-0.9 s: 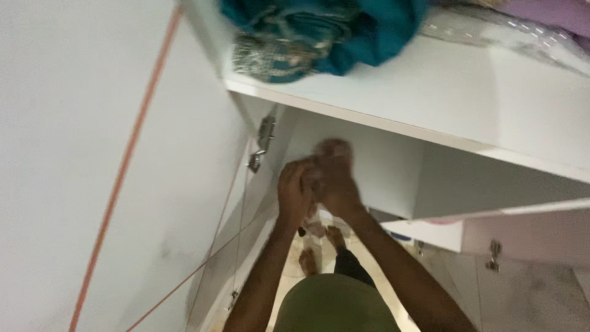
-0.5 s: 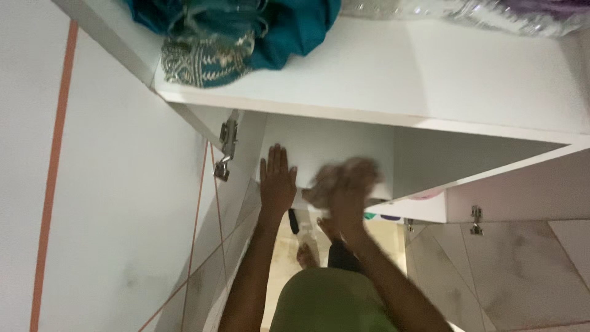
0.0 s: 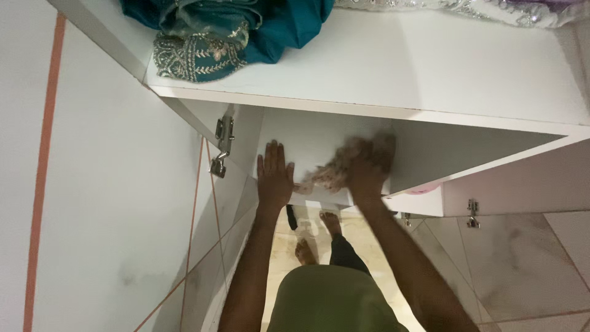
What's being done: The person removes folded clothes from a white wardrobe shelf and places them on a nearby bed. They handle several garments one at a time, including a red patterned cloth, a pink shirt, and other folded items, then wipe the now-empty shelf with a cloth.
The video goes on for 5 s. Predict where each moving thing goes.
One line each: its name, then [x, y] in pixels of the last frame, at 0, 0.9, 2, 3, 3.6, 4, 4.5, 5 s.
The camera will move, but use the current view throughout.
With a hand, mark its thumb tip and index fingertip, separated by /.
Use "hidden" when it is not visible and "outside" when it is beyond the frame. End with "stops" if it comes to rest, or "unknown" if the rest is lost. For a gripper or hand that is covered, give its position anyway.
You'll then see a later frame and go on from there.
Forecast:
crumpled pale pink wiping cloth: [353, 164] [364, 171] [428, 128] hidden hidden [408, 159] [486, 151] [480, 161]
left hand: [292, 165]/[279, 145] [337, 172]/[329, 150] [446, 124]/[439, 109] [409, 43]/[418, 40] [398, 66]/[405, 54] [406, 139]/[416, 125] [481, 154]/[466, 121] [494, 161]/[466, 124]
right hand: [358, 160]/[369, 143] [369, 173]/[384, 144] [459, 189]/[443, 187] [436, 166]/[429, 184] [438, 166]/[426, 179] [433, 167]/[423, 171] [418, 191]/[418, 172] [442, 177]/[431, 163]

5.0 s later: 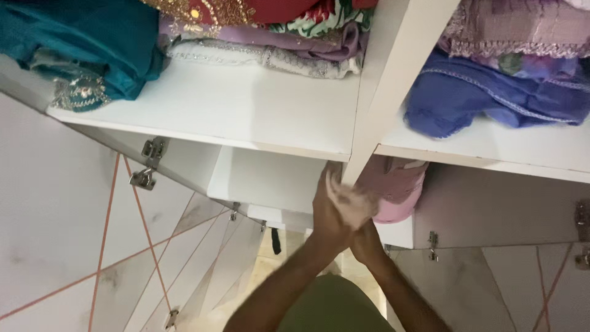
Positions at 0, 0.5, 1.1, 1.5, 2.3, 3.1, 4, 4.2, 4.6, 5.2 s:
crumpled pale pink wiping cloth: [352, 203] [352, 206] [341, 222] [269, 216] [243, 194] [265, 189] [195, 188] [195, 174] [207, 176] [206, 178]
left hand: [361, 204]/[344, 169] [360, 202]/[333, 175] [336, 222]/[330, 195] [279, 227]/[271, 213] [214, 251]/[217, 240] [211, 218]/[207, 191] [185, 229]/[185, 215] [193, 222]/[191, 207] [207, 214]/[201, 187] [207, 215]/[194, 184]
right hand: [347, 215]/[341, 200] [350, 224]/[344, 219] [340, 245]/[351, 220] [318, 270]/[316, 247] [241, 212]/[229, 193] [256, 200]/[257, 178] [187, 182]/[191, 185] [191, 178]/[191, 176] [196, 163]/[194, 161] [199, 165]/[196, 162]

